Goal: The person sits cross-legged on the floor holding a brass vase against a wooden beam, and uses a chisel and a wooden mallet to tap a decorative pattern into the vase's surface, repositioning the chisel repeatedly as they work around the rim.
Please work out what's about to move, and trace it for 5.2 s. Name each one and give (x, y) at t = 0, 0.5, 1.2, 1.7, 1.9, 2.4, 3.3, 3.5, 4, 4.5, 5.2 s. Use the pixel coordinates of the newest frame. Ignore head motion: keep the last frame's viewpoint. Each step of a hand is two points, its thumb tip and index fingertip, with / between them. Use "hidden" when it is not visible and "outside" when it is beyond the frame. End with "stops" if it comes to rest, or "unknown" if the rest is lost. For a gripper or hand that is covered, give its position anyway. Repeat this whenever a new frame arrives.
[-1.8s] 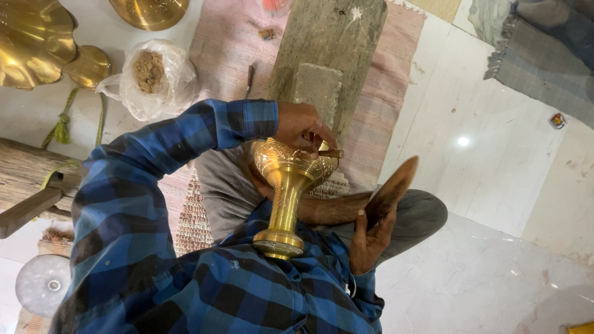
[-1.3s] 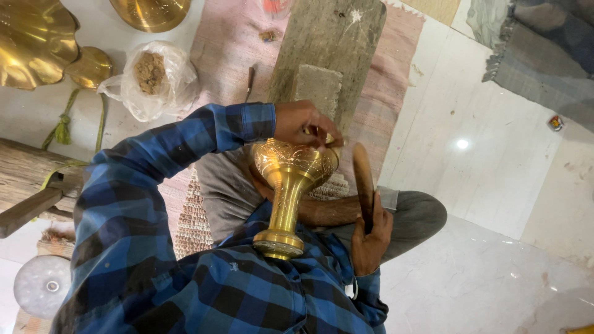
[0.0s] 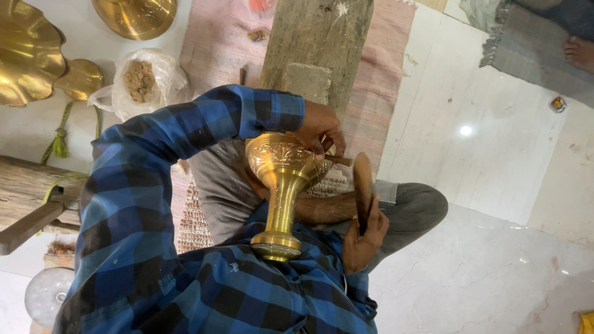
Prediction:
small metal chisel: (336, 160) (333, 163) (335, 158) (333, 164) (332, 164) (332, 159) (329, 164) (340, 143) (333, 142) (332, 141) (337, 136)
flat wooden mallet: (364, 193) (365, 196) (383, 199) (392, 211) (368, 201) (343, 193) (354, 193) (352, 189) (351, 178) (415, 171) (360, 176)
left hand: (320, 162)/(338, 161) (316, 163)/(339, 164) (320, 162)/(338, 159) (316, 164)/(336, 165) (315, 164)/(333, 166) (316, 163)/(334, 160) (315, 164)/(334, 163) (327, 150)/(342, 143) (319, 148)/(336, 142) (322, 150)/(333, 142) (326, 146)/(338, 135)
right hand: (354, 219)/(376, 199) (352, 221)/(373, 205) (356, 217)/(386, 204) (366, 221)/(395, 213) (354, 219)/(377, 206) (343, 221)/(357, 195) (347, 222)/(365, 200) (340, 217)/(358, 193) (363, 210)/(369, 181) (382, 198)/(416, 178) (362, 210)/(376, 181)

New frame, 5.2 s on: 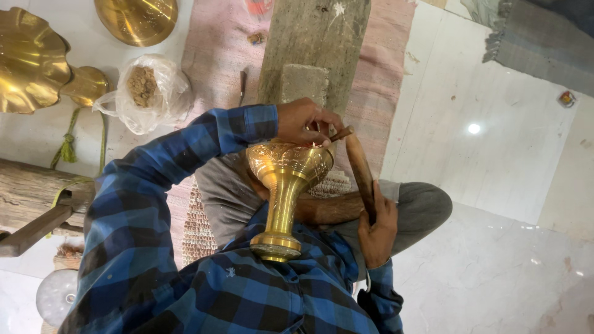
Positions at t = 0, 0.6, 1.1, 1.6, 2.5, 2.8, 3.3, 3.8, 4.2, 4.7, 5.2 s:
small metal chisel: (338, 136) (332, 137) (329, 133) (330, 132) (326, 127) (322, 127) (324, 127) (322, 128) (324, 129) (321, 129) (316, 135)
flat wooden mallet: (362, 176) (408, 148) (415, 134) (376, 157) (358, 122) (355, 120) (396, 101) (388, 106) (370, 122) (365, 120) (350, 151)
left hand: (327, 146)/(339, 135) (322, 150)/(336, 134) (321, 147)/(333, 130) (321, 147)/(335, 128) (321, 142)/(327, 120) (319, 141)/(322, 119) (320, 143)/(326, 123) (320, 143)/(320, 126) (321, 144)/(325, 122) (318, 145)/(324, 125) (311, 148)/(324, 127)
right hand: (365, 210)/(378, 181) (386, 183)/(411, 153) (395, 174)/(425, 143) (383, 189)/(391, 156) (381, 152)/(374, 118) (386, 148)/(373, 114) (383, 142)/(406, 107) (379, 143)/(390, 116) (387, 153)/(389, 118) (389, 149)/(387, 118) (369, 176)/(364, 146)

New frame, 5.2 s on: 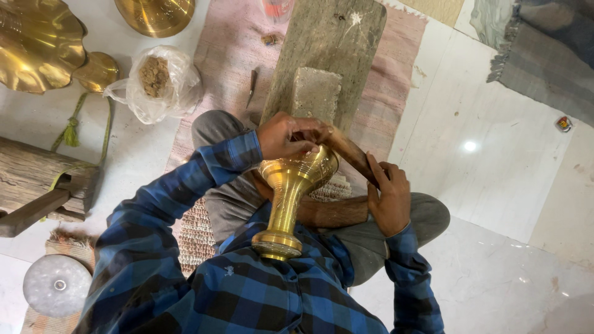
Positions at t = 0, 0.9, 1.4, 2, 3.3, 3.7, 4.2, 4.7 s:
flat wooden mallet: (354, 157) (392, 132) (367, 150) (378, 145) (406, 131) (362, 138) (350, 158) (388, 148)
right hand: (370, 183)/(367, 154) (393, 165)/(408, 132) (386, 182)/(388, 150) (382, 174)/(389, 144) (381, 166)/(411, 137) (382, 178)/(383, 144) (369, 187)/(367, 158) (379, 172)/(397, 145)

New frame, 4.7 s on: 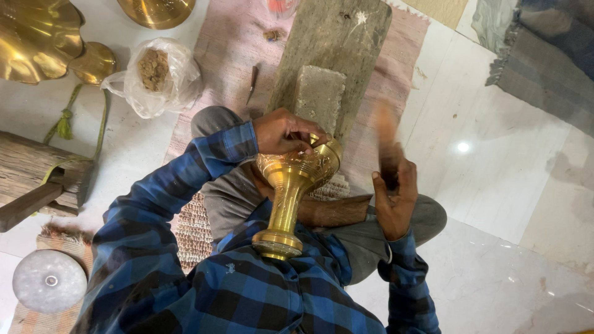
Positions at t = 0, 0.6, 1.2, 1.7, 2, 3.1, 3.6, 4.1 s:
small metal chisel: (319, 142) (316, 141) (313, 140) (315, 136) (335, 152) (327, 150) (306, 151) (297, 156)
flat wooden mallet: (388, 148) (394, 145) (354, 144) (355, 166) (351, 179) (368, 156) (359, 161) (367, 139)
left hand: (307, 151)/(327, 135) (306, 149)/(324, 136) (303, 148)/(320, 136) (311, 148)/(325, 126) (327, 162)/(345, 144) (319, 160)/(331, 141) (307, 160)/(310, 139) (302, 161)/(302, 146)
right hand: (378, 173)/(397, 146) (379, 173)/(392, 152) (382, 177)/(376, 152) (358, 198)/(371, 170) (348, 207)/(362, 182) (391, 189)/(392, 160) (375, 195)/(377, 164) (382, 178)/(394, 144)

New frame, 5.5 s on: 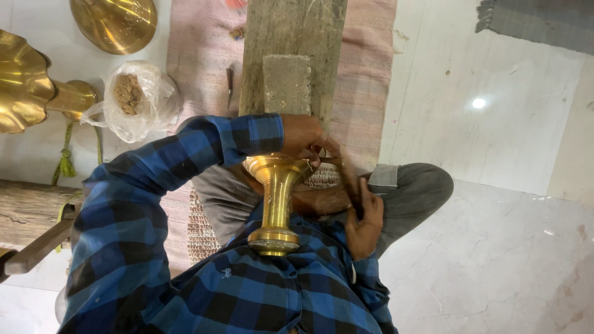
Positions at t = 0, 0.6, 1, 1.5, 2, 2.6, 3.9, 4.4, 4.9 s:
small metal chisel: (329, 161) (331, 160) (294, 127) (273, 144) (273, 151) (273, 158) (277, 152) (278, 147) (274, 159)
flat wooden mallet: (351, 184) (400, 198) (344, 169) (369, 128) (331, 121) (302, 129) (299, 123) (303, 121) (308, 130)
left hand: (318, 165)/(343, 160) (320, 167)/(341, 155) (300, 136)/(302, 112) (287, 148)/(279, 130) (289, 149)/(285, 138) stops
right hand: (351, 208)/(363, 180) (369, 209)/(404, 200) (359, 200)/(361, 169) (390, 138)/(369, 117) (362, 127)/(320, 113) (349, 139)/(320, 114) (348, 140)/(326, 109) (354, 133)/(327, 106) (350, 131)/(318, 115)

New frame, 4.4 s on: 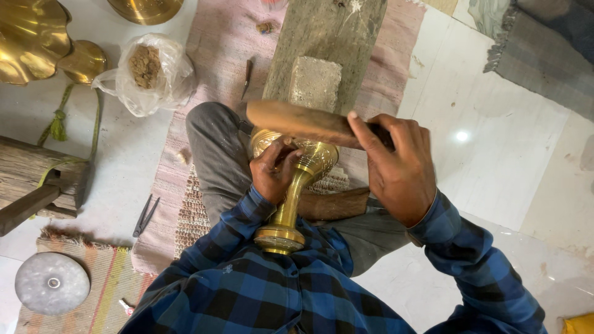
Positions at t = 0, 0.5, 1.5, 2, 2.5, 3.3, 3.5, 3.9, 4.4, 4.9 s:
small metal chisel: (287, 147) (280, 158) (280, 155) (281, 157) (280, 159) (302, 106) (333, 132) (322, 114) (333, 123) (333, 123)
flat wooden mallet: (325, 126) (328, 136) (349, 138) (354, 139) (358, 144) (359, 172) (354, 178) (345, 179) (352, 166) (376, 144)
left hand: (297, 152)/(292, 138) (297, 155)/(294, 142) (296, 153)/(290, 144) (294, 155)/(289, 143) (295, 154)/(291, 146) (305, 123)/(309, 103) (326, 148)/(339, 125) (319, 131)/(333, 109) (328, 138)/(343, 113) (328, 138)/(340, 107)
right hand: (371, 147)/(353, 117) (368, 144)/(342, 123) (367, 149)/(343, 127) (363, 148)/(342, 130) (366, 152)/(345, 132) (351, 201)/(366, 177) (345, 205)/(364, 183) (345, 207)/(358, 183) (357, 195)/(369, 171) (388, 176)/(395, 148)

